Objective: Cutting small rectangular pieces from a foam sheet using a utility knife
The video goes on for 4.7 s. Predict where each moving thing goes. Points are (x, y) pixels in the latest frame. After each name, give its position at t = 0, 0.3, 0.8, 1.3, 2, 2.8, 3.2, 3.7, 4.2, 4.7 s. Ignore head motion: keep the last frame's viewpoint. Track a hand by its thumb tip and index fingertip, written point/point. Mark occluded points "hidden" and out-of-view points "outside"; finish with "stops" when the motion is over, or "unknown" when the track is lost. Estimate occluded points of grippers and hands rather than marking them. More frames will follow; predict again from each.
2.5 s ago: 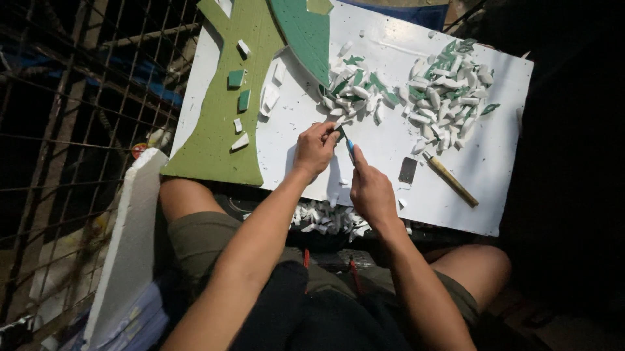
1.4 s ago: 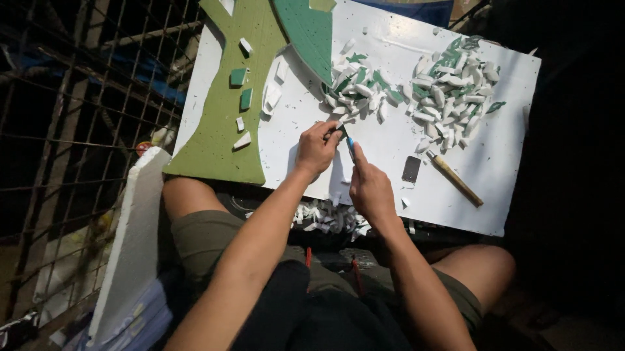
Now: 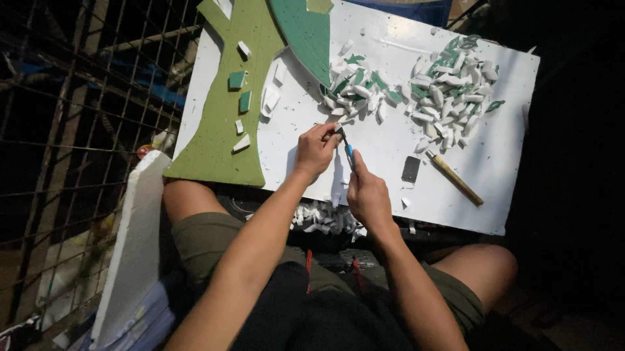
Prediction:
blue utility knife: (350, 152) (349, 153) (358, 157) (354, 159) (350, 159) (370, 141) (369, 131) (376, 172) (361, 162) (360, 162)
small green-and-white foam piece: (337, 131) (337, 130) (339, 130) (340, 131) (338, 131) (342, 138) (346, 134) (342, 129) (349, 135) (349, 135)
right hand: (353, 177)/(352, 150) (353, 180)/(353, 155) (358, 174)/(362, 154) (356, 173)/(359, 155) (352, 171)/(355, 152) (354, 154)/(367, 145) (349, 142)/(364, 136) (364, 184)/(375, 178) (363, 170)/(367, 155) (362, 171)/(365, 158)

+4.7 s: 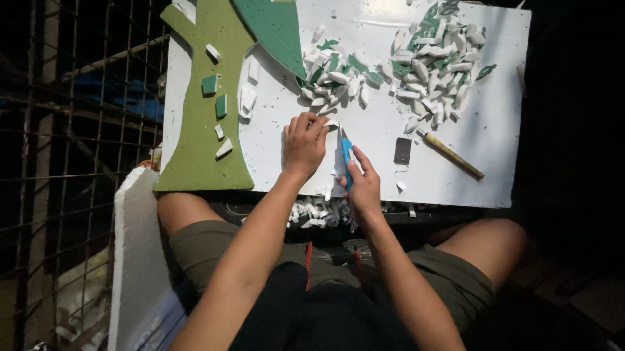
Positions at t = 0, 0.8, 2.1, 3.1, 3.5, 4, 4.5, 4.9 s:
blue utility knife: (347, 152) (344, 152) (340, 147) (335, 154) (334, 150) stops
right hand: (349, 161)/(352, 147) (347, 160)/(348, 145) (343, 157)/(345, 142) (339, 158)/(338, 146) (339, 153)/(339, 141) stops

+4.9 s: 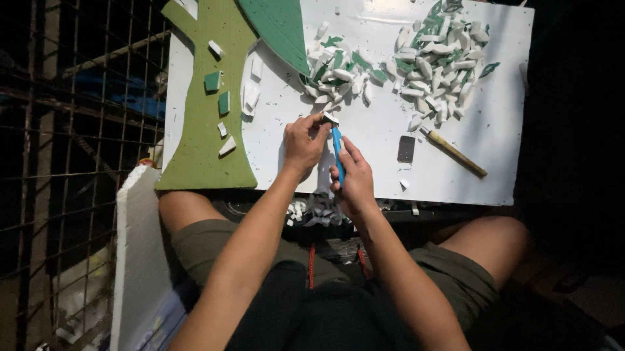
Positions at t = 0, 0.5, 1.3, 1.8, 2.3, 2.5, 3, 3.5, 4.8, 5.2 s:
blue utility knife: (337, 145) (337, 147) (334, 146) (340, 147) (355, 151) (357, 145) (339, 144) (335, 139) (352, 108) (372, 142)
small green-and-white foam piece: (330, 119) (332, 121) (332, 122) (335, 124) (333, 127) (334, 125) (333, 123) (334, 125) (330, 132) (325, 123)
right hand: (342, 150)/(343, 138) (340, 154)/(343, 140) (339, 149)/(341, 137) (344, 150)/(345, 138) (357, 161)/(363, 147) (352, 169)/(360, 140) (342, 171)/(340, 141) (338, 171)/(336, 139) (336, 128)/(345, 120) (355, 161)/(362, 155)

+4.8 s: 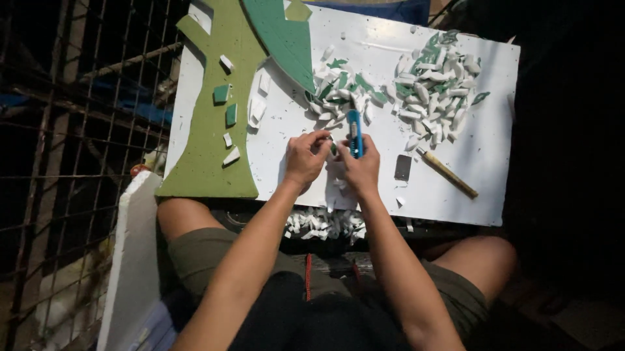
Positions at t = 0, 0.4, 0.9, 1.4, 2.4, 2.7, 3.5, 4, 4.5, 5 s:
blue utility knife: (354, 127) (373, 160) (365, 163) (356, 166) (349, 163) (348, 162) (348, 161) (381, 143) (381, 141) (393, 141)
small green-and-white foam piece: (333, 148) (328, 139) (328, 138) (333, 141) (333, 142) (332, 142) (332, 142) (325, 142) (333, 97) hidden
left hand: (331, 142)/(330, 135) (332, 140)/(333, 135) (328, 145)/(326, 139) (330, 146)/(333, 138) (334, 144)/(333, 140) (335, 144)/(334, 140) (336, 144)/(333, 140) (333, 141)/(331, 133) (339, 100)/(332, 90) (365, 179)/(368, 165)
right hand: (338, 145)/(348, 137) (356, 177)/(363, 171) (362, 178)/(365, 165) (357, 182)/(362, 158) (349, 188)/(353, 162) (349, 188)/(352, 162) (354, 187)/(351, 159) (371, 155)/(379, 153) (371, 153)/(379, 156) (382, 153)/(385, 157)

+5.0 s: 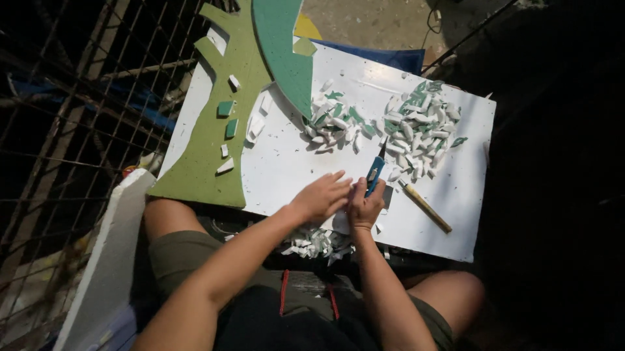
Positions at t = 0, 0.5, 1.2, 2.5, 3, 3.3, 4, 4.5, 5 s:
blue utility knife: (376, 170) (374, 171) (369, 170) (364, 170) (336, 176) (333, 176) stops
small green-and-white foam piece: (226, 167) (226, 167) (249, 151) (317, 158) (324, 160) stops
left hand: (347, 202)/(351, 189) (260, 171)/(260, 174) (246, 153)/(251, 151) (319, 163)/(317, 148) (322, 162)/(322, 151) stops
right hand: (365, 179)/(368, 184) (360, 181)/(362, 186) (360, 179)/(360, 185) (356, 183)/(357, 182) (339, 201)/(342, 174) (335, 199)/(337, 171) stops

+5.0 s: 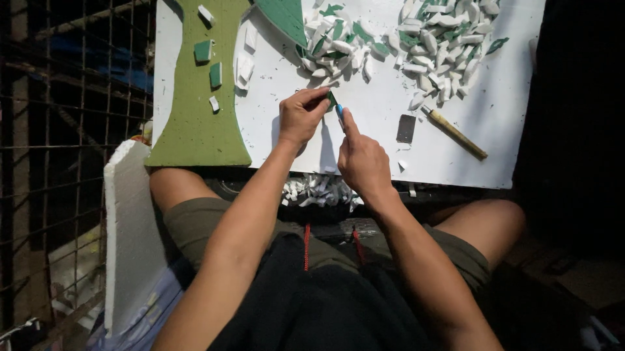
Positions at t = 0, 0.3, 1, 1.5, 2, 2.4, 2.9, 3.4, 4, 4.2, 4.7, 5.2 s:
blue utility knife: (340, 113) (340, 112) (339, 113) (339, 113) (340, 113) (340, 115) (339, 116) (356, 127) (345, 127) stops
right hand: (348, 142)/(344, 109) (346, 143)/(343, 109) (346, 143)/(342, 110) (347, 142)/(343, 110) (347, 140)/(343, 110) (345, 144)/(342, 112) (344, 142)/(343, 111) (356, 146)/(361, 119) (345, 141)/(349, 121) stops

